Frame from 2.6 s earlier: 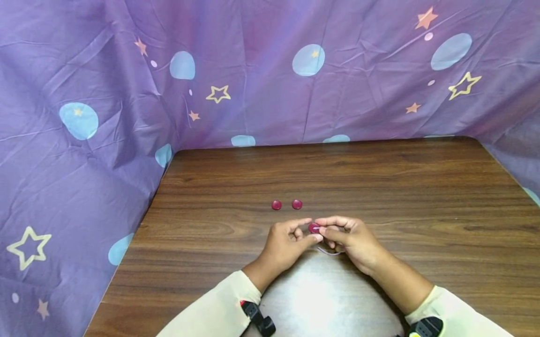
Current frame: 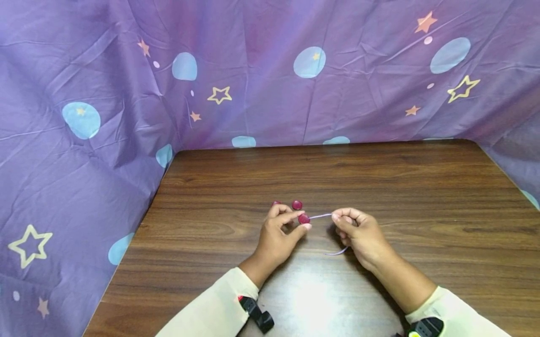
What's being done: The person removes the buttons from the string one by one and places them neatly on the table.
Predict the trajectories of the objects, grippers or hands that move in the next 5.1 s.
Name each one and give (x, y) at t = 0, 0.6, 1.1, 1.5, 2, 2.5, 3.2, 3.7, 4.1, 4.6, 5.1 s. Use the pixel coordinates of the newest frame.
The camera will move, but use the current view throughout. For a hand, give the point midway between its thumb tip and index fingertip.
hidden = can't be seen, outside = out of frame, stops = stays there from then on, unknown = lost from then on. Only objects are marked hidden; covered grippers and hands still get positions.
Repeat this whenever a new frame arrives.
dark red button: (304, 219) (292, 208) (292, 207) (292, 205) (291, 203) (293, 202) (303, 200) (311, 202) (315, 201) stops
purple string: (331, 214) (333, 213) (332, 212) (333, 212) (335, 218) (328, 219) (327, 223) (326, 224) (324, 230) stops
left hand: (314, 218) (303, 208) (302, 207) (302, 204) (302, 201) (303, 200) (312, 198) (320, 200) (324, 200) stops
right hand: (338, 216) (341, 214) (341, 214) (340, 214) (335, 217) (334, 214) (331, 215) (328, 216) (328, 222) (332, 227) (331, 227)

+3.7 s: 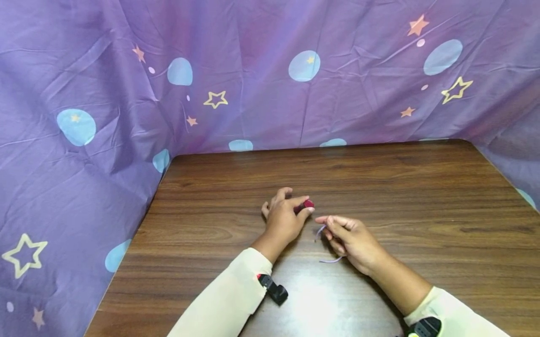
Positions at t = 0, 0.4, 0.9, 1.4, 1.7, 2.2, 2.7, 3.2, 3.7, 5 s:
purple string: (324, 227) (322, 233) (322, 234) (322, 234) (321, 234) (322, 234) (322, 234) (319, 233) (316, 231) (333, 262)
left hand: (317, 202) (322, 202) (324, 203) (323, 204) (323, 204) (323, 203) (324, 204) (318, 203) (308, 203) (311, 226)
right hand: (326, 219) (325, 224) (330, 229) (329, 229) (328, 227) (328, 228) (329, 227) (328, 226) (325, 226) (322, 228)

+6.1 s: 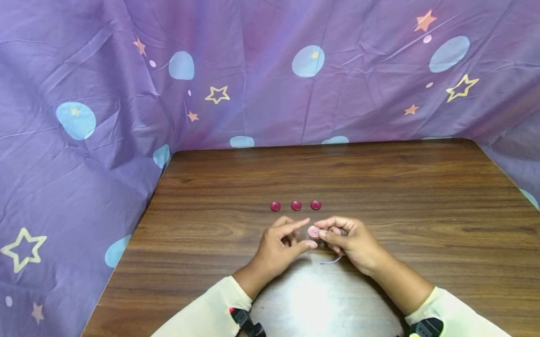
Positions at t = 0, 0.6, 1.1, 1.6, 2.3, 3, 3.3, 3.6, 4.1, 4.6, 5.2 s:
light pink button: (313, 231) (311, 234) (310, 235) (309, 234) (307, 232) (303, 230) (296, 227) (294, 227) (286, 223) (283, 222) (278, 218)
purple string: (333, 261) (332, 263) (332, 263) (331, 263) (317, 232) (317, 230) stops
left hand: (318, 231) (319, 233) (319, 234) (318, 234) (316, 230) (313, 228) (307, 226) (303, 225) (296, 222) (293, 221) (287, 217)

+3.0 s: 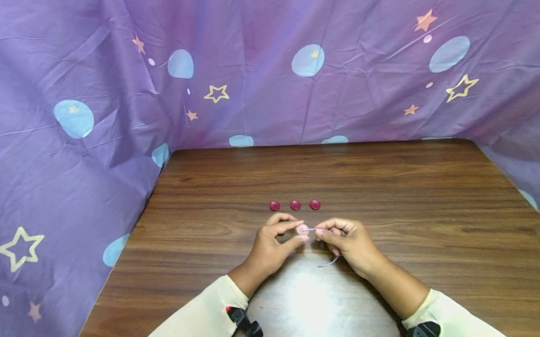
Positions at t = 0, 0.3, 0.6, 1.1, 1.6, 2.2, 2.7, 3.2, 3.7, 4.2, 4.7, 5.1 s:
light pink button: (302, 229) (295, 227) (292, 226) (285, 223) (282, 222) (277, 217) stops
left hand: (312, 228) (306, 226) (302, 225) (295, 222) (292, 221) (286, 216) stops

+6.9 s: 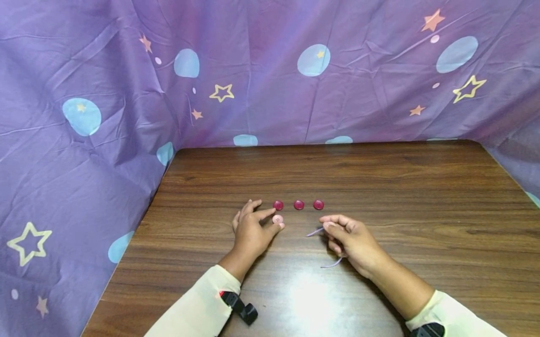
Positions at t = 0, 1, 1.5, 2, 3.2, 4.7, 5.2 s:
light pink button: hidden hidden (324, 227) (320, 227) (316, 226) (307, 238) (306, 238)
purple string: (322, 228) (321, 230) (320, 231) (321, 231) (334, 266) (320, 238) (320, 237)
left hand: (287, 217) (286, 213) (291, 212) (295, 213) (309, 224) (317, 235) (318, 238)
right hand: (327, 223) (329, 225) (329, 225) (326, 225) (325, 228) (318, 238) (318, 237)

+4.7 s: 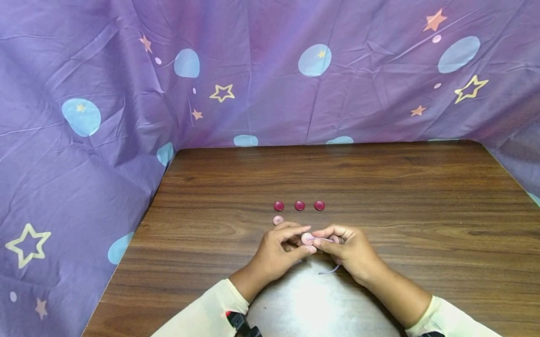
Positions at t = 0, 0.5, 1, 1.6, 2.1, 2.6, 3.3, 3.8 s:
light pink button: (308, 239) (307, 240) (305, 238) (304, 236) (303, 236) (300, 232) (291, 224) (292, 226)
purple string: (321, 239) (321, 239) (317, 234) (319, 231) (326, 223) (327, 222) (327, 224) (330, 226)
left hand: (318, 236) (319, 240) (317, 237) (316, 237) (316, 237) (312, 232) (303, 223) (303, 224)
right hand: (319, 239) (319, 239) (322, 234) (326, 230) (335, 222) stops

